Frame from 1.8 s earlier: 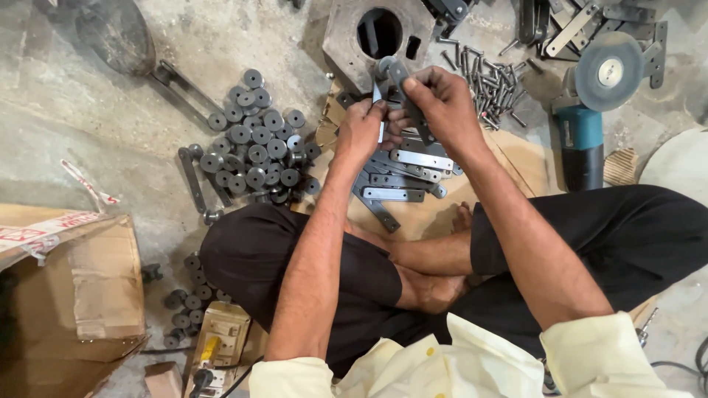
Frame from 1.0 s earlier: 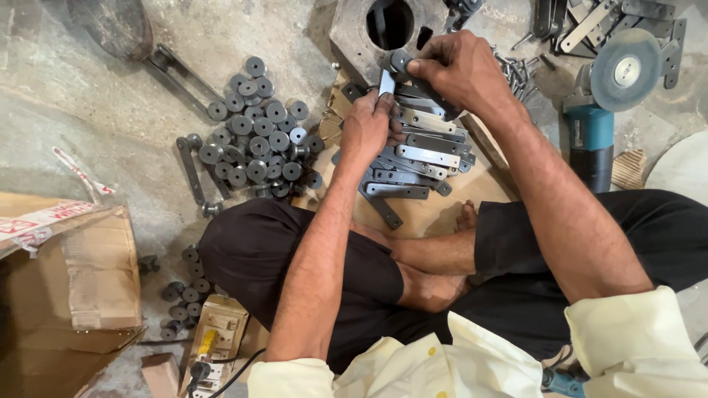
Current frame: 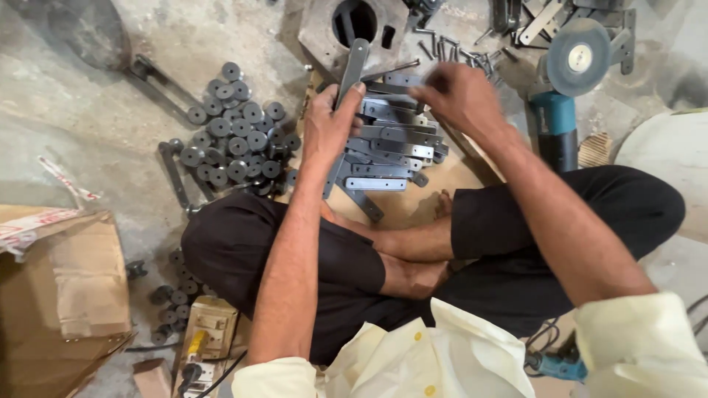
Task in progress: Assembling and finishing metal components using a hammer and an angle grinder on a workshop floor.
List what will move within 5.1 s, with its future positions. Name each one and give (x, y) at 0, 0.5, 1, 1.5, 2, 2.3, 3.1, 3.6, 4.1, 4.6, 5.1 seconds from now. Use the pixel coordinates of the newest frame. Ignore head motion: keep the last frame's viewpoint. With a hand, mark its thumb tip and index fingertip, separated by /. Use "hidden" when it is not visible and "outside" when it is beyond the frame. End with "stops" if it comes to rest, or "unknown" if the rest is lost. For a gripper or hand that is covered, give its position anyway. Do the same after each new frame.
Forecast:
wooden-handled hammer: (465, 144) (493, 84) (427, 29) (448, 32) (461, 125) (465, 139) stops
teal angle grinder: (560, 106) (560, 106) (560, 106) (560, 106) (560, 106) (560, 106) (562, 95) (644, 24) (531, 58) (491, 63) (484, 65)
metal strip pair with roller: (350, 80) (353, 70) (352, 68) (353, 64) (359, 67) (360, 70) (359, 78) (364, 79) (369, 84) stops
right hand: (414, 90)/(427, 88) (483, 111)/(496, 92) (420, 59)/(437, 56) (427, 64)/(446, 63) (469, 141)/(482, 120) (583, 156)/(606, 146) (606, 81)/(549, 100) (686, 16)/(625, 26) (528, 63)/(534, 44) (480, 97)/(520, 58) (467, 100)/(504, 54)

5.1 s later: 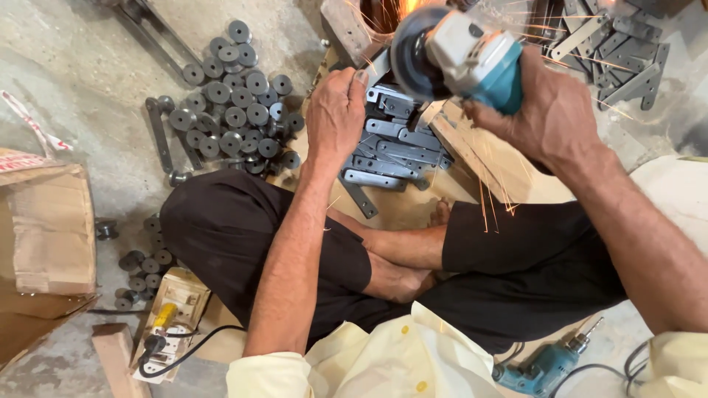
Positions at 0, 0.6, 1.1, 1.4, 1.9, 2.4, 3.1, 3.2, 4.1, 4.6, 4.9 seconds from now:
teal angle grinder: (492, 75) (491, 75) (489, 79) (491, 74) (530, 64) (494, 80) (493, 80) (490, 85) (621, 109) (596, 148) (606, 152)
metal strip pair with roller: (374, 73) (375, 74) (373, 73) (374, 70) (376, 66) (375, 72) (377, 73) (375, 73) (382, 65) (389, 57) (378, 57)
left hand: (361, 74)/(355, 91) (362, 75)/(356, 93) (361, 75)/(356, 94) (361, 75)/(356, 94) (358, 76)/(354, 90) (362, 74)/(358, 92) (362, 76)/(358, 93) (362, 76)/(358, 90) (361, 74)/(359, 95) (373, 68)/(375, 93) (357, 65)/(351, 93)
right hand: (470, 109)/(516, 68) (468, 113)/(512, 73) (469, 116)/(510, 65) (469, 113)/(510, 63) (501, 95)/(549, 67) (470, 115)/(513, 71) (470, 115)/(515, 75) (471, 119)/(515, 78) (619, 105)/(605, 101) (615, 149)/(562, 155) (588, 211)/(592, 187)

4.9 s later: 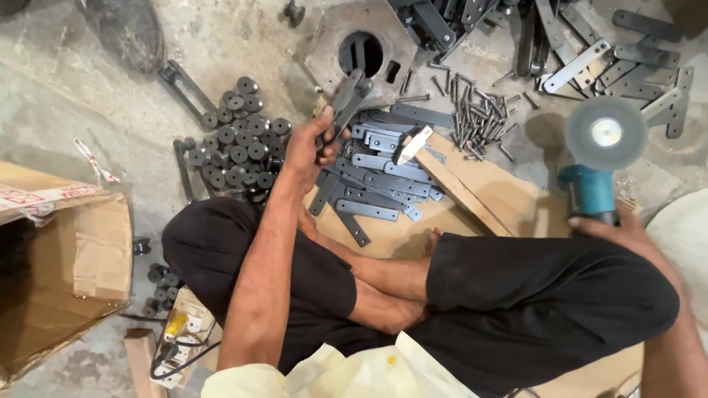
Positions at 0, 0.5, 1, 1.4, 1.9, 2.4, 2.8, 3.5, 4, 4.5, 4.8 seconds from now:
wooden-handled hammer: (451, 182) (451, 182) (451, 182) (473, 147) (438, 91) (491, 94) (505, 125) (462, 94) (417, 125) (440, 104) (445, 103)
teal angle grinder: (595, 177) (599, 155) (585, 146) stops
right hand: (585, 240)/(594, 215) (573, 194)/(606, 176) (468, 197)/(492, 166) (453, 171)/(471, 152) (426, 124)/(441, 120) (434, 122)/(440, 112) (439, 142)/(442, 129) (433, 126)/(444, 124) (420, 143)/(433, 129) (425, 131)/(444, 131) (437, 132)/(447, 123)

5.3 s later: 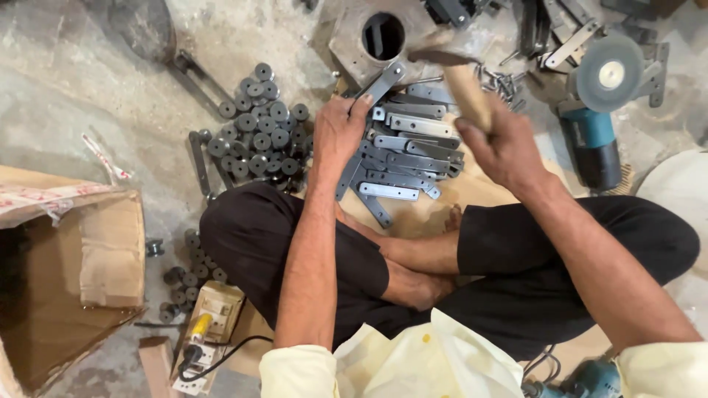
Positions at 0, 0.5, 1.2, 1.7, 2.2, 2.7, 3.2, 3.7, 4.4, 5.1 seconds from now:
wooden-handled hammer: (473, 105) (479, 106) (491, 173) stops
metal strip pair with roller: (377, 88) (382, 90) (434, 104) (441, 125) hidden hidden hidden hidden hidden hidden
flat metal strip with holes: hidden hidden hidden hidden hidden (430, 151) (416, 130) (387, 110) (378, 112) (374, 109)
left hand: (368, 96)/(360, 111) (370, 98)/(364, 123) (400, 105)/(402, 142) (424, 129)/(425, 159) (341, 76)/(340, 79) (378, 114)/(366, 112) (402, 130)/(406, 133) (385, 117)/(394, 115) (377, 118)/(386, 122) (377, 113)/(384, 120)
right hand: (460, 121)/(475, 113) (475, 132)/(489, 129) (495, 149)/(508, 121) (486, 87)/(440, 99) unknown

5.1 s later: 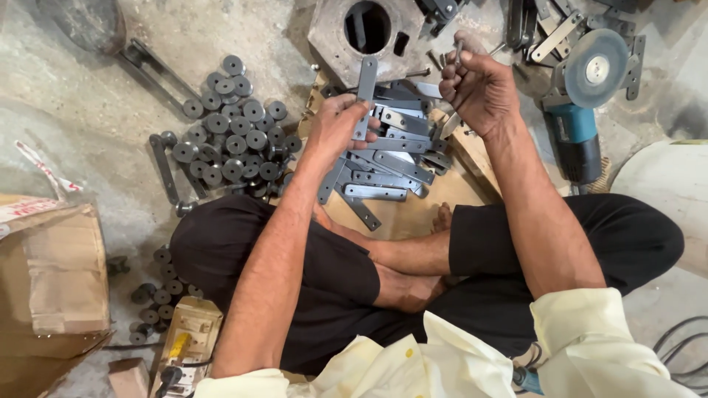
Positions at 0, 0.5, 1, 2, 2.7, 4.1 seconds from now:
wooden-handled hammer: (471, 160) (471, 160) (473, 162) (478, 166) (556, 70) (513, 85)
flat metal strip with holes: (364, 98) (365, 100) (365, 98) (369, 96) (363, 89) (366, 83)
steel rivet pin: (458, 53) (406, 54) (378, 53) (380, 55) (376, 55) (379, 49)
left hand: (367, 103)/(374, 110) (368, 104)/(374, 110) (367, 103)/(373, 111) (361, 87)/(372, 103) (364, 93)/(368, 120) (367, 88)/(371, 122)
right hand: (464, 56)/(460, 36) (404, 59)/(409, 38) (379, 54)/(381, 38) (466, 175)/(493, 153) (525, 101)/(522, 80) (478, 73)/(492, 78)

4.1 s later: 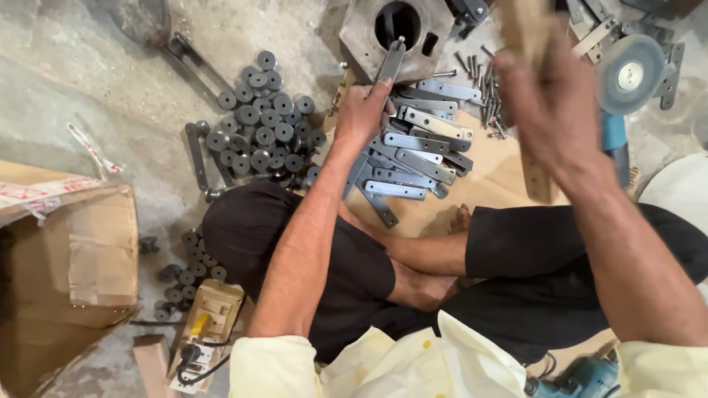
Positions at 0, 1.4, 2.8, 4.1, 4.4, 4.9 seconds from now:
wooden-handled hammer: (531, 72) (451, 76) (461, 151) hidden hidden hidden
flat metal strip with holes: (386, 74) (384, 78) (295, 49) (392, 76) (398, 87) (410, 98)
steel rivet pin: (400, 41) (394, 48) hidden (408, 53) (417, 61) (430, 77)
spool-shaped metal roller: hidden hidden hidden (430, 55) (435, 67) (441, 84)
left hand: (387, 79)/(389, 113) (387, 80)/(390, 115) (276, 20)/(308, 38) (393, 56)/(397, 97) (402, 61)/(398, 109) (413, 75)/(411, 120)
right hand: (497, 61)/(510, 68) (458, 112)/(474, 116) (305, 158)/(293, 132) (444, 64)/(436, 43) (440, 78)/(443, 51) (466, 65)/(432, 97)

